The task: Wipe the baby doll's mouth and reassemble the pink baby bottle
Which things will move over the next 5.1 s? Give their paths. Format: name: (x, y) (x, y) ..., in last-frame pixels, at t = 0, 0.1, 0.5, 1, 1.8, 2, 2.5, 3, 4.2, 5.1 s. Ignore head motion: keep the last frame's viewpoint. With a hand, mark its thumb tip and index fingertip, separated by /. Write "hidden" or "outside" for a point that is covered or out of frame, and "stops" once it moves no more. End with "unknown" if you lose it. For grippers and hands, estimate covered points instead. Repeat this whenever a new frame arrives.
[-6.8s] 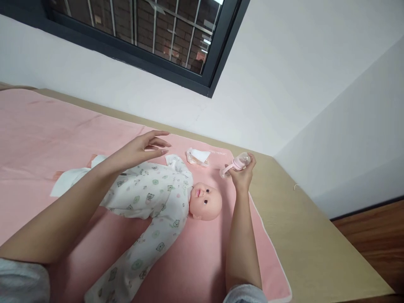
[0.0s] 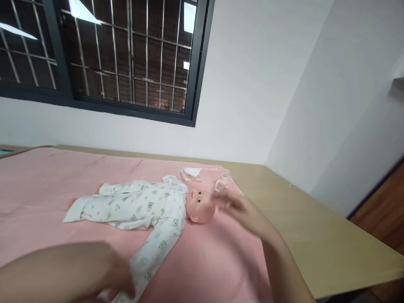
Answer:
pink baby bottle with handles: (221, 185) (221, 185) (219, 185) (218, 174) (182, 170) (181, 171) (182, 172) (182, 172) (172, 171) (154, 163)
clear plastic bottle cap: (226, 175) (226, 175) (226, 173) (225, 165) (189, 160) (190, 161) (190, 164) (191, 163) (224, 189) hidden
right hand: (223, 200)/(220, 192) (226, 178)/(225, 172) (220, 173)/(232, 169) (219, 164)/(227, 160) (181, 165)/(190, 155) (182, 166)/(191, 156) (185, 168)/(192, 158) (186, 167)/(192, 158) (223, 188)/(229, 183) (223, 186)/(232, 184)

